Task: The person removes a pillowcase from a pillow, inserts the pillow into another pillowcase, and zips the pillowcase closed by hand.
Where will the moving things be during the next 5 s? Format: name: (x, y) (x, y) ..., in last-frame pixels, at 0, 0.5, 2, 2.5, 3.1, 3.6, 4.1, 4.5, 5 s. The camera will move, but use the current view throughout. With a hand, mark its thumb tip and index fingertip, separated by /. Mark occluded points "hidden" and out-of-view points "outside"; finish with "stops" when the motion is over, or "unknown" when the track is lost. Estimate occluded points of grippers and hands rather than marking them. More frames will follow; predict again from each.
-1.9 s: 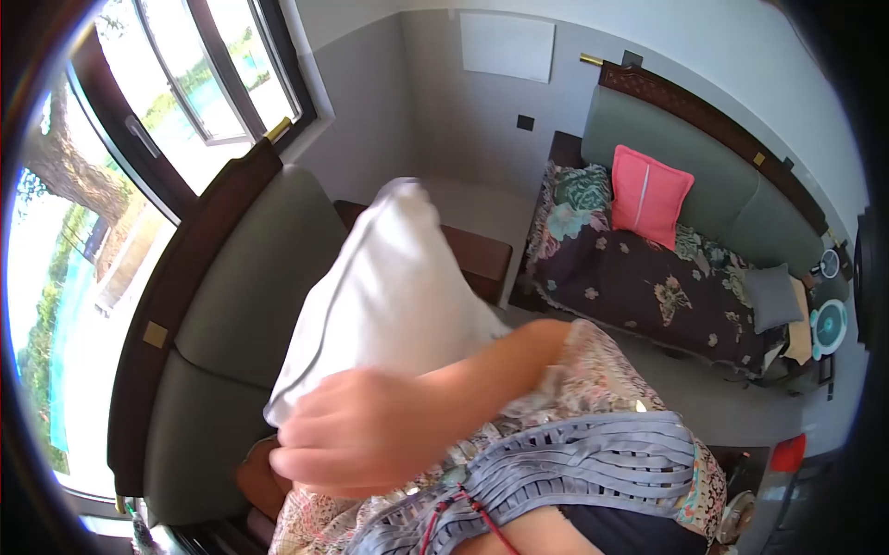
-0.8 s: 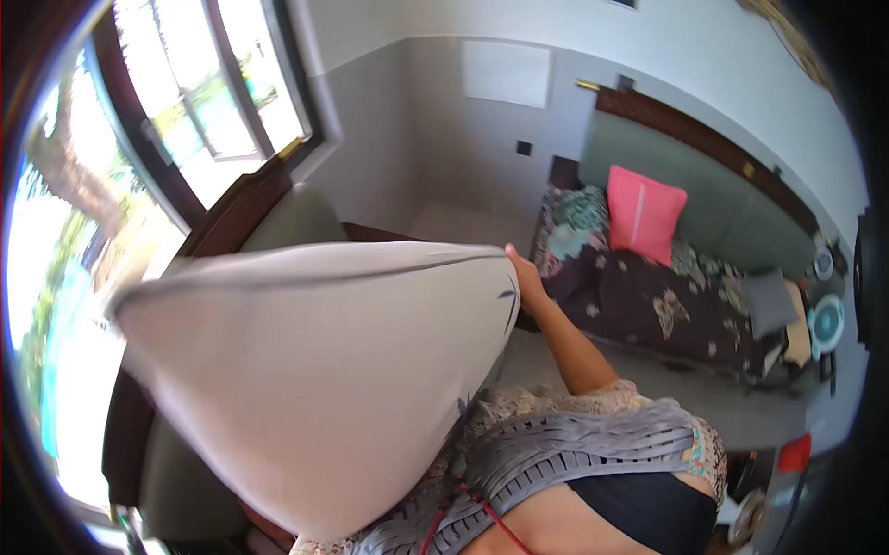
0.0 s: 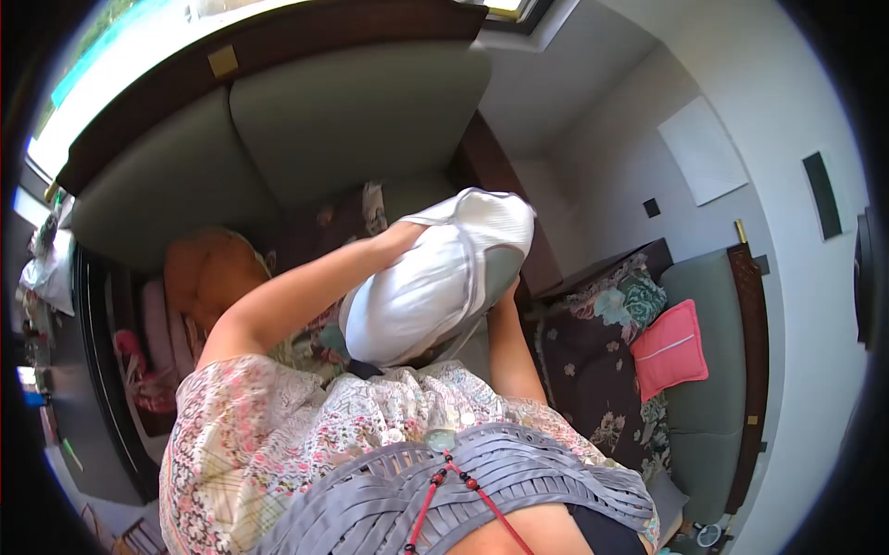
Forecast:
white pillow in gray-trimmed pillowcase: (438, 282) (454, 283) (453, 267) (463, 259) (461, 261) (459, 260) (459, 254) (457, 255) (458, 261)
right hand: (498, 253)/(492, 244) (509, 264)/(509, 267) (472, 245)/(473, 247) (478, 241)/(477, 243) (465, 200)/(471, 202) (464, 195)/(470, 199) (466, 202)/(475, 211) (466, 201)/(474, 209) (475, 193)/(476, 200)

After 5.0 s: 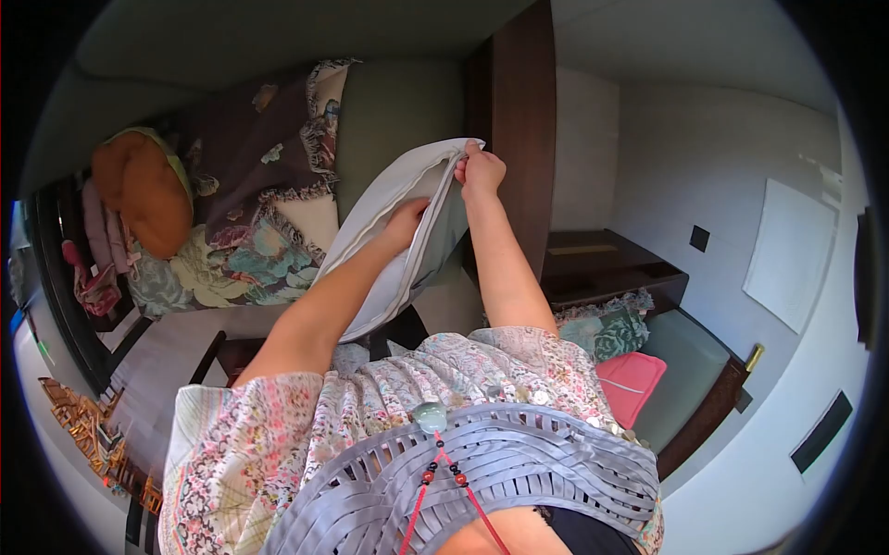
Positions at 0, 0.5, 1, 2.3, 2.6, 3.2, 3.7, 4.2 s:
white pillow in gray-trimmed pillowcase: (396, 239) (398, 240) (382, 238) (388, 247) (385, 255) (392, 256) stops
left hand: (432, 216)/(437, 207) (441, 150)/(447, 139) (459, 159)/(458, 158) (446, 168)/(438, 173) (452, 178)/(441, 195) (439, 184)/(438, 191) (446, 194)/(443, 195) (444, 185)/(446, 194)
right hand: (470, 138)/(466, 150) (469, 145)/(462, 160) (465, 147)/(465, 154) (457, 154)/(460, 168) (458, 167)/(463, 179) (461, 174)/(461, 185) (451, 183)/(455, 197) (451, 178)/(453, 189)

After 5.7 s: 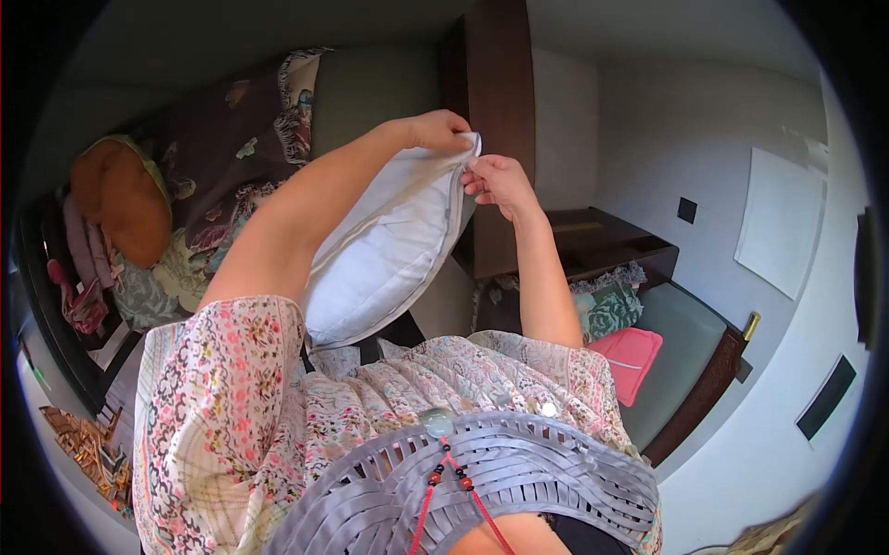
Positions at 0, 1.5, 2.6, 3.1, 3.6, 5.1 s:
white pillow in gray-trimmed pillowcase: (385, 247) (178, 428) (178, 423) (183, 456) (187, 414) (168, 411)
left hand: (469, 146)/(467, 145) (169, 431)/(161, 435) (188, 425)/(181, 420) (188, 469)/(182, 466) (171, 424)/(162, 424) (168, 473)/(164, 475)
right hand: (468, 162)/(468, 173) (168, 421)/(162, 402) (199, 387)/(208, 377) (208, 430)/(212, 415) (199, 349)/(198, 351) (235, 315)/(237, 293)

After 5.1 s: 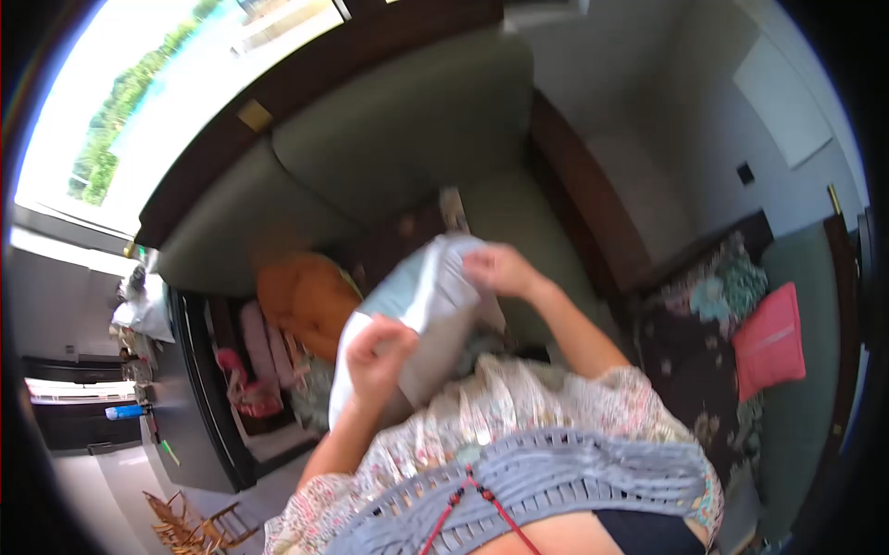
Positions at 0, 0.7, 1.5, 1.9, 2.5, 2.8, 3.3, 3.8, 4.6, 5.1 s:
white pillow in gray-trimmed pillowcase: (414, 323) (398, 371) (468, 307) (463, 330) (470, 312) (466, 317) (470, 308) (477, 304) (488, 296) (490, 291)
left hand: (411, 337)/(406, 337) (394, 340)/(394, 335) (453, 375)/(446, 372) (430, 359)/(424, 355) (436, 337)/(431, 334) (438, 338)/(433, 337) (441, 319)/(433, 317) (468, 296)/(463, 297) (490, 308)/(486, 306) (488, 313)/(481, 314)
right hand: (472, 266)/(470, 262) (444, 288)/(443, 289) (462, 299)/(461, 305) (441, 297)/(439, 288) (442, 326)/(439, 320) (442, 325)/(444, 320) (453, 307)/(460, 306) (480, 271)/(484, 266) (501, 293)/(508, 297) (502, 285)/(506, 283)

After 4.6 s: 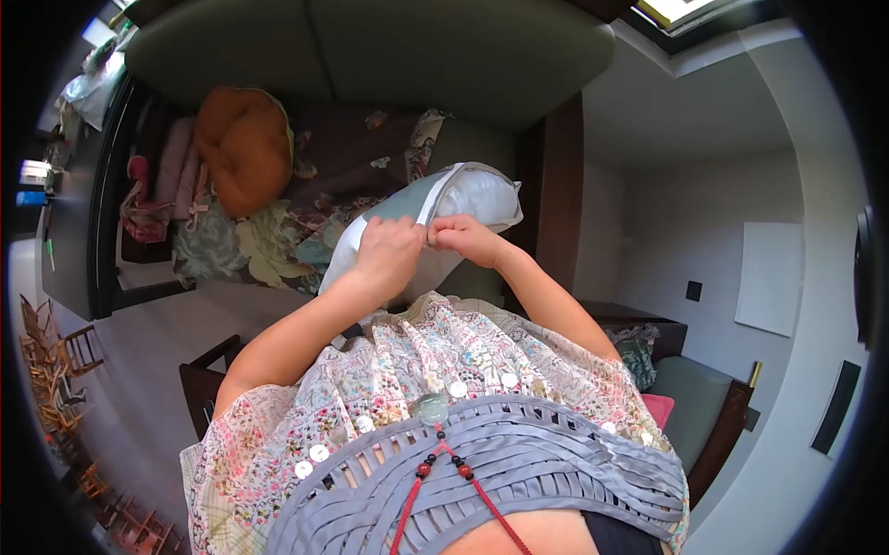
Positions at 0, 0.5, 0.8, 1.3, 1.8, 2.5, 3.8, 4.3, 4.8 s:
white pillow in gray-trimmed pillowcase: (421, 236) (427, 233) (427, 237) (418, 241) (421, 233) (427, 232) (402, 245) (381, 253) (361, 243)
left hand: (417, 249)/(413, 245) (414, 254)/(406, 251) (411, 270)/(405, 265) (399, 282)/(396, 277) (390, 248)/(386, 242) (406, 239)/(402, 235) (344, 298)/(342, 282) (339, 303)/(338, 301) (329, 271)/(330, 265)
right hand: (435, 241)/(440, 249) (441, 235)/(447, 235) (438, 247)/(436, 255) (389, 259)/(380, 256) (409, 256)/(414, 251) (427, 236)/(429, 232) (391, 267)/(377, 261) (360, 286)/(353, 276) (362, 235)/(367, 232)

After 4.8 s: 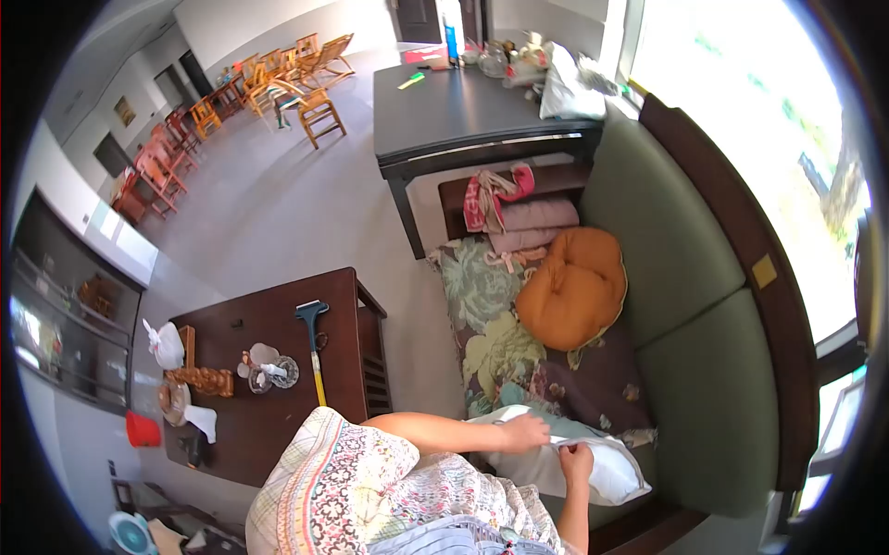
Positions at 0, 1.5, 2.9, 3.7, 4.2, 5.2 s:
white pillow in gray-trimmed pillowcase: (558, 455) (597, 496) (587, 508) (562, 451) (547, 455) (543, 481)
left hand: (532, 444)/(536, 442) (597, 499)/(601, 492) (569, 503)/(578, 494) (571, 446)/(584, 430) (553, 475)/(565, 481) (552, 493)/(561, 495)
right hand: (560, 450)/(562, 451) (603, 495)/(604, 489) (584, 503)/(578, 505) (562, 487)/(538, 491) (553, 488)/(545, 489) (539, 508)/(530, 505)

